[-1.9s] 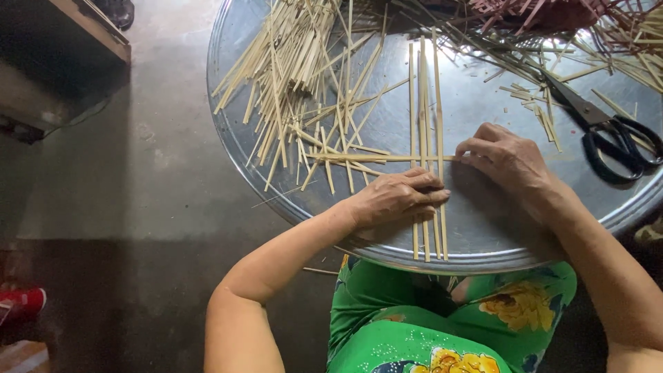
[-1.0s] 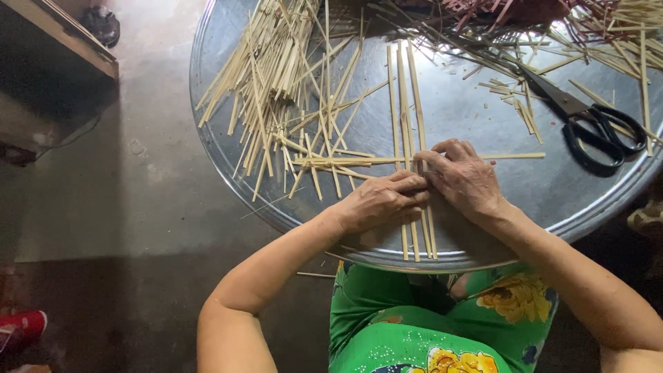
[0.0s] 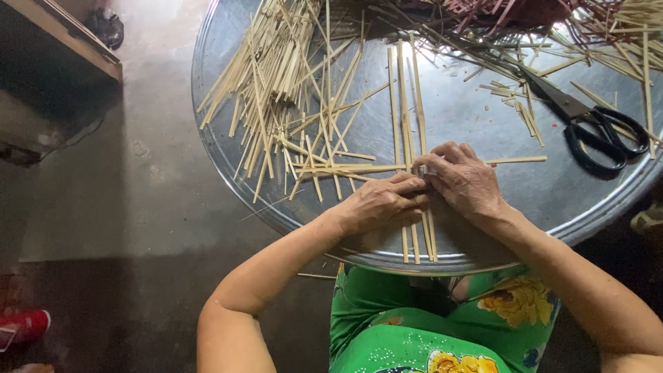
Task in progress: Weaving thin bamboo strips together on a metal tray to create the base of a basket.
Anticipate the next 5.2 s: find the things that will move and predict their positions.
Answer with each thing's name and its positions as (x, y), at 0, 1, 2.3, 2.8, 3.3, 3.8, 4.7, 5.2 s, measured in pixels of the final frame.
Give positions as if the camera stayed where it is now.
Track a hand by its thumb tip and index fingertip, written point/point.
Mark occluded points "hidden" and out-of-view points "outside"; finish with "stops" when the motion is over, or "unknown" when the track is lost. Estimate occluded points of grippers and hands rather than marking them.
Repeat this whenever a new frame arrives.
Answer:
right hand: (430, 177)/(417, 160) (428, 177)/(406, 161) (429, 179)/(411, 165) (434, 178)/(414, 164) (434, 177)/(417, 158) (425, 152)/(415, 145) stops

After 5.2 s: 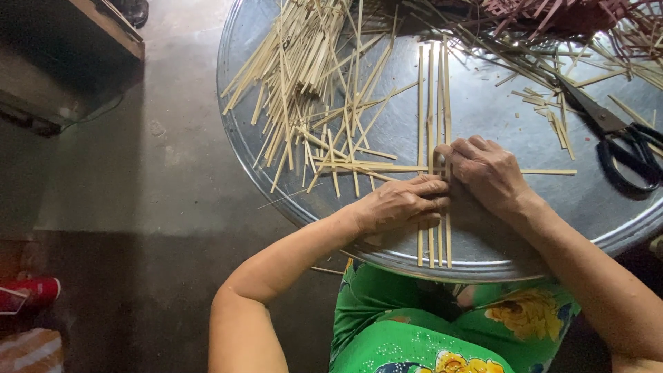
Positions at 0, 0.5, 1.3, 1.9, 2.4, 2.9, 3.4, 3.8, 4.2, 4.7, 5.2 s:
thin bamboo strip: hidden hidden hidden hidden hidden (318, 35) (329, 54) (331, 132) (420, 106) (392, 86) (447, 50)
left hand: (443, 217)/(453, 205) (445, 217)/(454, 204) (442, 217)/(448, 207) (433, 210)/(451, 202) (430, 204)/(451, 201) (430, 204)/(452, 201) (443, 218)/(446, 207) (433, 227)/(452, 207) (439, 218)/(453, 203) stops
right hand: (451, 155)/(442, 150) (450, 160)/(441, 150) (443, 168)/(435, 159) (352, 81)/(359, 82) (326, 74)/(312, 65) (313, 81)/(308, 75) (334, 135)/(332, 101) (416, 232)/(401, 201) (512, 174)/(509, 168) (460, 136)/(463, 130) (484, 113)/(477, 114)

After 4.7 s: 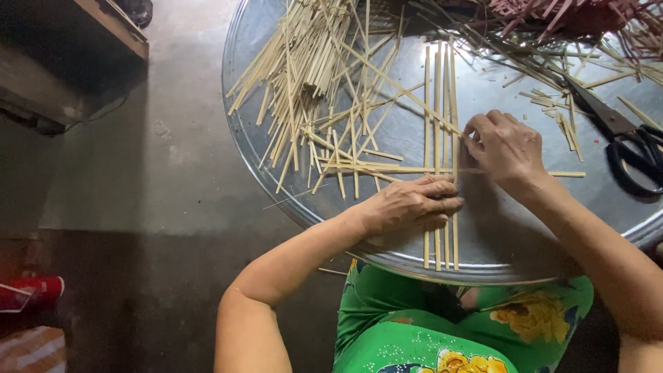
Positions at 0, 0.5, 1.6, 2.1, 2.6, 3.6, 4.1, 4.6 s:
thin bamboo strip: (399, 87) (455, 51) (412, 40) (412, 39) (444, 34) (497, 33) (496, 51) (447, 146)
right hand: (467, 138)/(470, 132) (492, 115)/(485, 116) (449, 85)/(452, 86) (452, 82)/(452, 83) (458, 59)/(463, 51) (488, 40)/(471, 56) (473, 69)/(454, 95) (481, 145)/(477, 141)

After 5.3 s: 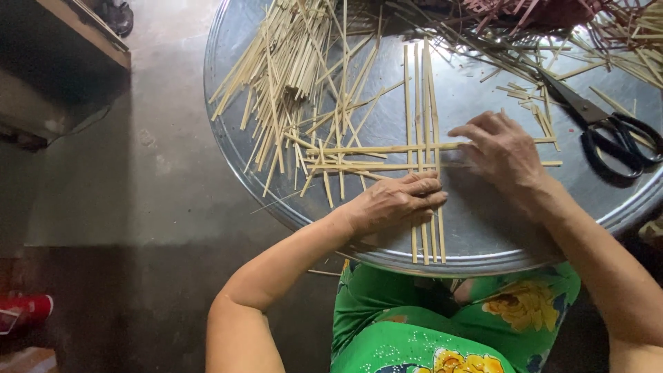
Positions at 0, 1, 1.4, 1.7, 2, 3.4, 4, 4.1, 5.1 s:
right hand: (462, 147)/(452, 134) (429, 163)/(417, 144) (444, 146)/(439, 140) (443, 150)/(444, 143) (448, 149)/(446, 142) (431, 167)/(419, 155) (442, 160)/(436, 150) (442, 160)/(438, 151) (445, 157)/(442, 154)

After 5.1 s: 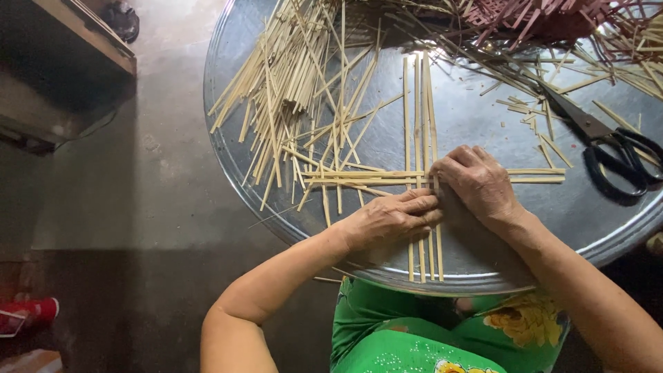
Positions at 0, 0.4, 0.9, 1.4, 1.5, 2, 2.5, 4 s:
left hand: (442, 230)/(443, 225) (438, 230)/(446, 222) (439, 229)/(442, 225) (438, 226)/(439, 227) (436, 223)/(438, 224) (430, 221)/(429, 225) (420, 203)/(426, 187) (414, 205)/(427, 194)
right hand: (440, 172)/(437, 169) (437, 179)/(441, 172) (441, 177)/(441, 175) (443, 174)/(441, 173) (442, 174)/(439, 171) (429, 184)/(424, 184) (427, 185)/(425, 184) (435, 182)/(426, 168)

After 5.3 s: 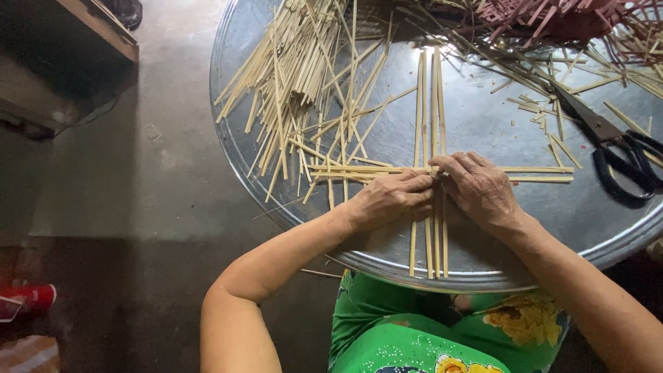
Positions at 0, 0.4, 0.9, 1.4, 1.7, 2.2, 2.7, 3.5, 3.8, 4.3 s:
left hand: (439, 203)/(445, 195) (427, 200)/(437, 186) (424, 208)/(432, 204) (426, 209)/(427, 207) (422, 203)/(442, 197) (442, 212)/(450, 199) (444, 216)/(441, 208) (446, 218)/(443, 210) (445, 215)/(431, 217) (435, 214)/(421, 220)

